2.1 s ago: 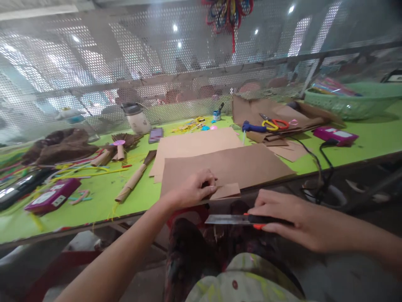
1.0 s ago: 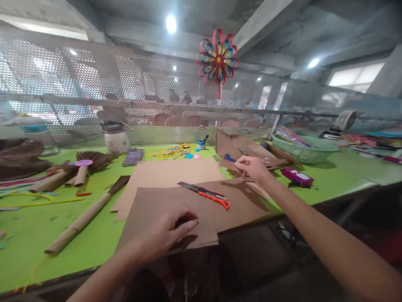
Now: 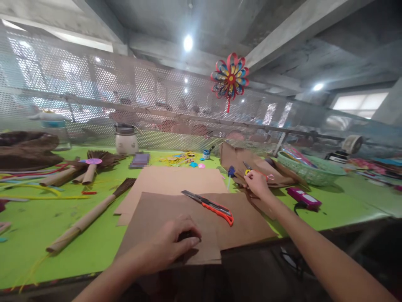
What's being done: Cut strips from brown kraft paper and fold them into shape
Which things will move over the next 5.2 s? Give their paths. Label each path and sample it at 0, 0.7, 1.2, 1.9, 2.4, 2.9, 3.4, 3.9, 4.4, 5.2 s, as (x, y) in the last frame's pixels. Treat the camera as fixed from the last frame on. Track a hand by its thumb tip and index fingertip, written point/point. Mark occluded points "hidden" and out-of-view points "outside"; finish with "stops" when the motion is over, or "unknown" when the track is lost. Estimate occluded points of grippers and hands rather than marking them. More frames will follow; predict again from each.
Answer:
small cut kraft paper pieces: (240, 179) (256, 195) stops
folded kraft paper strips: (205, 253) (205, 253) (205, 253) (205, 253) (205, 253) (205, 253) (206, 251) (204, 243) (200, 223) (195, 219)
left hand: (197, 241)/(200, 243) (199, 240)/(201, 244) (200, 238)/(201, 242) (198, 238)/(200, 244) (197, 239)/(199, 244) (198, 243)/(201, 246) (199, 267)/(208, 232) (202, 264)/(208, 224) (197, 229)/(200, 209) (189, 218)/(183, 230)
right hand: (246, 177)/(246, 180) (258, 180)/(256, 180) (272, 199)/(266, 199) (245, 194)/(242, 195) (247, 194)/(246, 198) (242, 190)/(245, 192) (224, 261)/(215, 245) (222, 248)/(213, 242) (219, 217)/(212, 217) (206, 209)/(210, 222)

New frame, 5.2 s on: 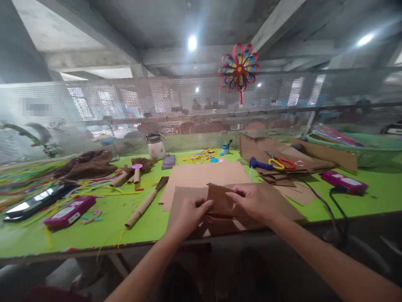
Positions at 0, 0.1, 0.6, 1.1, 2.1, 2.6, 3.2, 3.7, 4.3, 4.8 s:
orange utility knife: (231, 191) (231, 191) (231, 191) (231, 191) hidden hidden (239, 187) (271, 207) (284, 230) (279, 234)
folded kraft paper strips: (220, 202) (220, 201) (213, 201) (219, 201) (219, 193) (221, 195) (218, 198) (221, 201) (237, 211) (238, 221)
left hand: (215, 201)/(212, 211) (215, 199)/(211, 209) (207, 192)/(209, 204) (213, 201)/(216, 204) (206, 205)/(211, 175) (223, 206)/(221, 203) (216, 203)/(217, 198) (219, 204)/(218, 204) (235, 215)/(231, 215) (235, 216)/(240, 214)
right hand: (229, 194)/(234, 204) (229, 194)/(232, 203) (233, 209)/(226, 204) (230, 201)/(228, 203) (229, 203)/(227, 192) (234, 209)/(226, 201) (248, 193)/(246, 191) (291, 219)/(273, 204) (309, 239)/(286, 226) (304, 249)/(274, 228)

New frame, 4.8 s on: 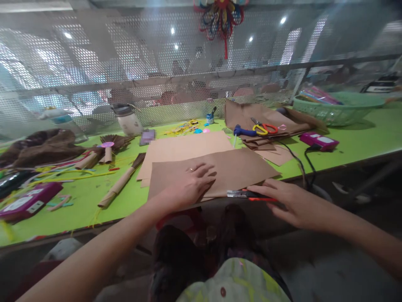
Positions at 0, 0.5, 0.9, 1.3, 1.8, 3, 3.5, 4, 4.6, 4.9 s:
orange utility knife: (251, 195) (251, 196) (250, 197) (251, 199) (248, 202) (236, 206) (224, 212) (224, 148) (210, 152) (210, 152)
folded kraft paper strips: (215, 190) (216, 191) (216, 191) (216, 192) (215, 191) (210, 190) (210, 190) (210, 189) (208, 180) (207, 178)
left hand: (212, 185)/(218, 182) (209, 194)/(219, 187) (208, 193)/(218, 186) (207, 192)/(219, 186) (207, 190)/(218, 186) (206, 187)/(217, 185) (206, 188)/(215, 186) (204, 187)/(210, 179) (204, 187)/(202, 177) (204, 187)/(202, 179)
right hand: (271, 204)/(248, 191) (262, 202)/(243, 191) (259, 203)/(242, 192) (267, 207)/(248, 194) (265, 212)/(247, 197) (248, 213)/(232, 200) (240, 221)/(221, 209) (228, 156)/(221, 149) (214, 186)/(218, 178) (214, 185)/(215, 175)

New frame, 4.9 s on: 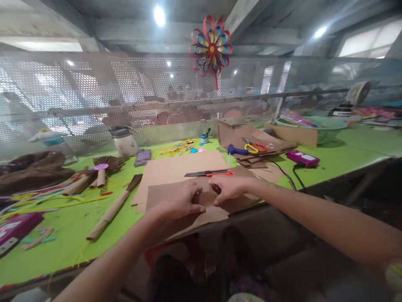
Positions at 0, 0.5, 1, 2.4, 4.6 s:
large dark brown kraft sheet: (210, 215) (210, 215) (210, 215) (210, 215) (214, 162)
folded kraft paper strips: (208, 199) (210, 197) (262, 165) (257, 165) (257, 165)
left hand: (206, 209)/(202, 200) (207, 203)/(207, 187) (204, 199)/(207, 188) (199, 236)/(203, 208) (178, 162)/(188, 152)
right hand: (215, 206)/(215, 195) (219, 195)/(220, 195) (269, 156)/(267, 158) (221, 175)/(218, 172) (229, 160)/(225, 161)

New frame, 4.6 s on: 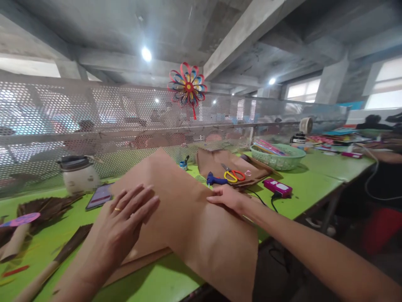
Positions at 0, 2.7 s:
large dark brown kraft sheet: (185, 218) (228, 166)
yellow and red scissors: (233, 174) (255, 151)
stack of kraft paper offcuts: (245, 170) (250, 146)
left hand: (143, 211)/(157, 197) (216, 150)/(216, 152)
right hand: (207, 202)/(204, 201) (252, 147)/(251, 144)

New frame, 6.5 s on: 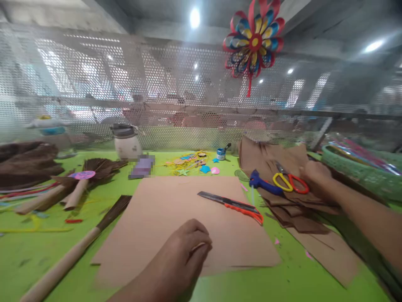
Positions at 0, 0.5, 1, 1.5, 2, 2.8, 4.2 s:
stack of kraft paper offcuts: (298, 172) (309, 172) stops
left hand: (209, 243)/(215, 256) (212, 243)/(215, 250) (210, 236)/(211, 242) (210, 238)/(212, 244) (211, 239)/(213, 245) (212, 239)/(213, 245) (214, 239)/(216, 233)
right hand: (296, 160)/(300, 164) (311, 169)/(313, 172) (312, 227)/(307, 222) (318, 223)/(310, 225) (322, 226)/(318, 230) (336, 224)/(330, 225) (314, 237)/(305, 231)

